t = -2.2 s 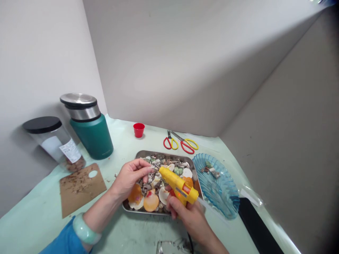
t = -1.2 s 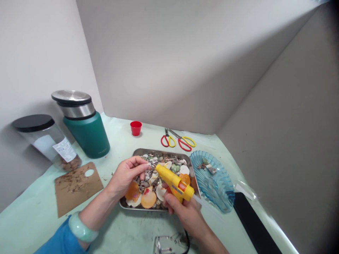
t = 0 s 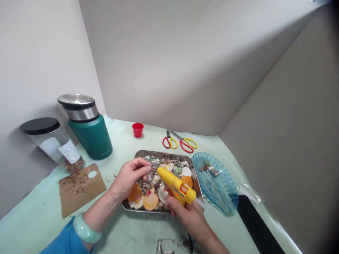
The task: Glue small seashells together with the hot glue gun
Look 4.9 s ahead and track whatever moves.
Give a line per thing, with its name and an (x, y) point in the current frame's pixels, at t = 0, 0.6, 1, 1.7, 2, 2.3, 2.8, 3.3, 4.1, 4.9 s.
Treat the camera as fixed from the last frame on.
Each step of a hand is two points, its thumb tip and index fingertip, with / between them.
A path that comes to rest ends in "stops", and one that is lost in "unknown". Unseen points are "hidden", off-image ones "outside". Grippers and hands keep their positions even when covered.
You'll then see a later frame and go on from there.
yellow hot glue gun: (177, 186) (177, 186) (178, 186) (177, 186) (177, 187) (177, 186) (180, 201) (167, 203) stops
left hand: (151, 167)/(150, 167) (152, 168)/(150, 167) (152, 169)/(150, 167) (151, 168)/(150, 168) (151, 167)/(149, 167) (151, 167)/(150, 167) (150, 167)/(149, 167) (151, 167)/(149, 167) (153, 169)/(151, 169) (153, 174)/(153, 173)
right hand: (169, 196)/(165, 190) (169, 195)/(164, 191) (169, 196)/(164, 191) (169, 196)/(165, 191) (168, 198)/(165, 191) (168, 196)/(165, 191) (188, 210)/(181, 193) (185, 188)/(182, 186) (170, 176)/(165, 174) (163, 177)/(161, 170)

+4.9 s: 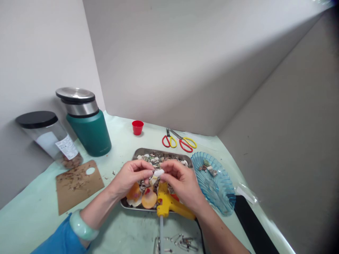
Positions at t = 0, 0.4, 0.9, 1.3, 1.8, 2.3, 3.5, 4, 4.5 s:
right hand: (162, 175)/(161, 168) (161, 176)/(160, 169) (162, 177)/(161, 169) (162, 176)/(160, 169) (164, 175)/(159, 172) (164, 175)/(159, 172) (166, 174)/(164, 174) (166, 176)/(164, 176) (166, 175)/(163, 173)

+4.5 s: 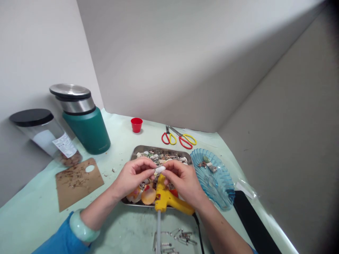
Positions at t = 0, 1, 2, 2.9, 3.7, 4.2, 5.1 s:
small metal clip: (157, 169) (156, 169) hidden hidden hidden (158, 168) (149, 163)
small white seashell: (160, 169) (160, 170) (158, 173) (158, 172) (158, 173) (171, 165) hidden
left hand: (156, 171)/(156, 169) (155, 171)/(156, 171) (156, 174)/(156, 175) (156, 173)/(157, 172) (156, 174)/(157, 174) (154, 169)/(154, 167) (151, 165)/(149, 163)
right hand: (164, 172)/(162, 169) (164, 173)/(159, 168) (163, 175)/(157, 173) (164, 174)/(158, 171) (164, 173)/(160, 174) (173, 167)/(173, 169) (173, 211)/(174, 197)

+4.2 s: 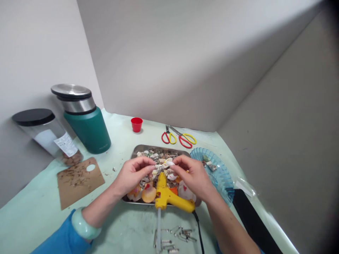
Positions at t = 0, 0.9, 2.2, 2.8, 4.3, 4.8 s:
small metal clip: (158, 167) (149, 162) (166, 161) (164, 162) (167, 163) (167, 162)
left hand: (154, 167)/(154, 166) (151, 164)/(149, 162) (168, 163)/(165, 162) (163, 164)/(165, 162) (165, 167)/(166, 167) (167, 163)/(168, 166)
right hand: (173, 166)/(173, 167) (173, 209)/(174, 195) (170, 162)/(163, 166) (170, 162)/(164, 167) (171, 164)/(166, 167) (173, 163)/(167, 168)

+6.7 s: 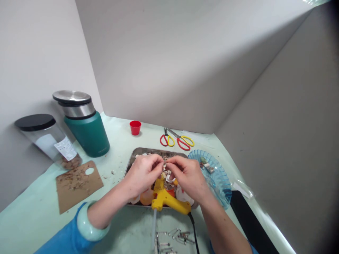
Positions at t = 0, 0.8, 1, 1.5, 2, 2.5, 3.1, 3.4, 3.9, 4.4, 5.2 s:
small metal clip: (165, 164) (166, 161) (166, 160) (166, 162) (167, 163) (167, 163) (167, 163) (167, 163) (168, 162) (168, 160) (167, 157)
left hand: (161, 164)/(164, 169) (161, 157)/(162, 160) (164, 162)/(164, 161) (166, 165)/(167, 165) (167, 164)/(165, 164) (167, 165)/(165, 164) (167, 165)/(166, 165) (168, 166)/(168, 165) (167, 162)/(167, 163) (166, 162)/(165, 162) (165, 157)/(164, 158)
right hand: (169, 164)/(164, 166) (170, 162)/(167, 162) (170, 161)/(167, 159) (170, 162)/(165, 161) (171, 162)/(165, 162) (172, 162)/(166, 161) (171, 163)/(167, 162) (171, 163)/(167, 162) (173, 162)/(166, 161) (174, 160)/(169, 160) (173, 158)/(172, 158)

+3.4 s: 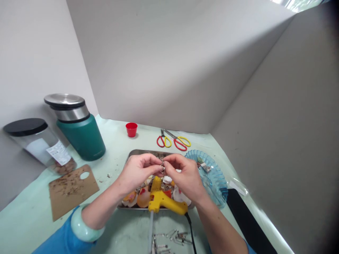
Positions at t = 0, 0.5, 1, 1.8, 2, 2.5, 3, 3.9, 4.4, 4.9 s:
left hand: (163, 167)/(163, 166) (163, 164)/(162, 165) (162, 163)/(161, 163) (160, 159)/(160, 160) (162, 161)/(160, 161) (161, 166)/(163, 167) (162, 160)/(161, 161) (160, 158)/(159, 161) (162, 162)/(161, 162) (163, 165)/(160, 168)

